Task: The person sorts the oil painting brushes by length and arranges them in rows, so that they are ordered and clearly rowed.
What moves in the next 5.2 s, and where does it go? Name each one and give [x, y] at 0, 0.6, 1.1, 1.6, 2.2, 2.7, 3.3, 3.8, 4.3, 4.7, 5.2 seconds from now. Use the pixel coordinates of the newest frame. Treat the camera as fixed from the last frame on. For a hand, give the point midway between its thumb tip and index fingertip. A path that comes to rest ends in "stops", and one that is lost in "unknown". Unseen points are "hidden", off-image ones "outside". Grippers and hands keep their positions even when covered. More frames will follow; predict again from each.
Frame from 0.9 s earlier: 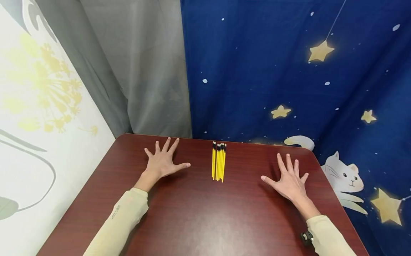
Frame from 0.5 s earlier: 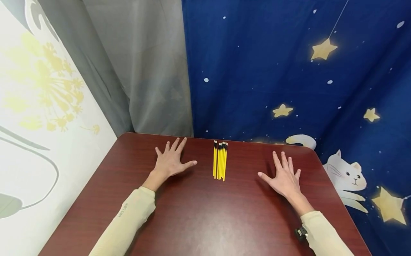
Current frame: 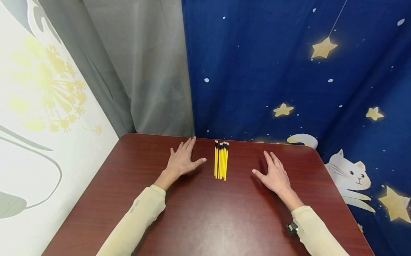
left hand: [196, 148] [205, 149] [211, 155] [213, 160] [212, 158] [214, 157] [216, 156] [216, 156] [215, 156] [215, 156] [212, 160]
right hand: [256, 161] [244, 159] [231, 164] [226, 165] [225, 164] [225, 165] [227, 165] [227, 165] [227, 165] [227, 165] [225, 168]

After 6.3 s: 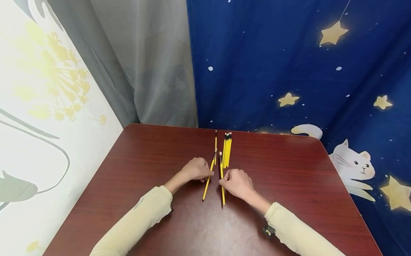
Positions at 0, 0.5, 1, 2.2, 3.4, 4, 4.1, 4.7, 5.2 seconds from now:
long yellow paintbrush: [210, 175] [205, 189] [205, 197] [206, 202] stops
long yellow paintbrush: [222, 179] [217, 191] [214, 198] [210, 204] stops
left hand: [206, 177] [200, 192] [199, 199] [198, 203] [199, 163] [207, 145] [209, 145] [211, 149] [212, 152]
right hand: [220, 184] [215, 197] [212, 204] [209, 210] [216, 179] [221, 161] [220, 160] [220, 153] [224, 153]

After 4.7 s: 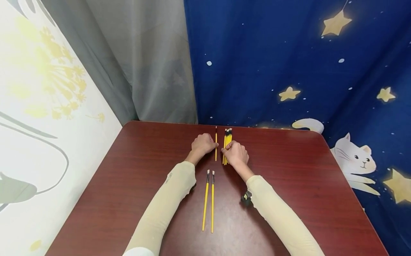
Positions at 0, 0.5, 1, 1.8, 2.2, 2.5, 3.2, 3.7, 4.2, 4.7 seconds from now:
thin yellow paintbrush: [216, 144] [216, 145] [215, 144] [215, 145] [215, 145] [215, 144] [214, 143] [208, 141] stops
thin yellow paintbrush: hidden hidden hidden [224, 146] [221, 145] [219, 145] [219, 145] [217, 143] [211, 143] [208, 143]
thin yellow paintbrush: hidden hidden hidden hidden [228, 146] [228, 146] [228, 144] [218, 145] stops
left hand: [212, 146] [213, 148] [211, 148] [211, 149] [210, 149] [210, 148] [210, 148] [203, 144] [199, 146] [198, 146]
right hand: [221, 149] [225, 149] [227, 151] [228, 151] [226, 152] [226, 152] [224, 150] [214, 148] [207, 149] [207, 150]

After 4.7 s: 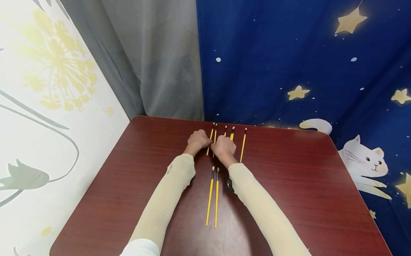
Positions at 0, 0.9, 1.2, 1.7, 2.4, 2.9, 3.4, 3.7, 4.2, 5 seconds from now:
thin yellow paintbrush: [243, 145] [243, 145] [243, 145] [243, 145] [244, 146] [243, 145] [238, 143] [230, 141] [221, 143] [220, 144]
left hand: [203, 143] [203, 142] [205, 140] [216, 140] [220, 145] [219, 146] [218, 145] [212, 142] stops
right hand: [212, 147] [213, 147] [221, 145] [234, 144] [240, 150] [240, 150] [235, 149] [227, 148] [219, 150] [219, 149]

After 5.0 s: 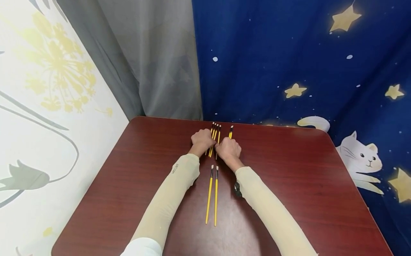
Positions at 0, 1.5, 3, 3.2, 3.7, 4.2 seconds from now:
medium yellow paintbrush: [229, 143] [229, 143] [220, 141] stops
left hand: [209, 142] [222, 144] [216, 142] stops
right hand: [217, 148] [229, 149] [223, 150] [221, 150] [223, 150] [226, 146]

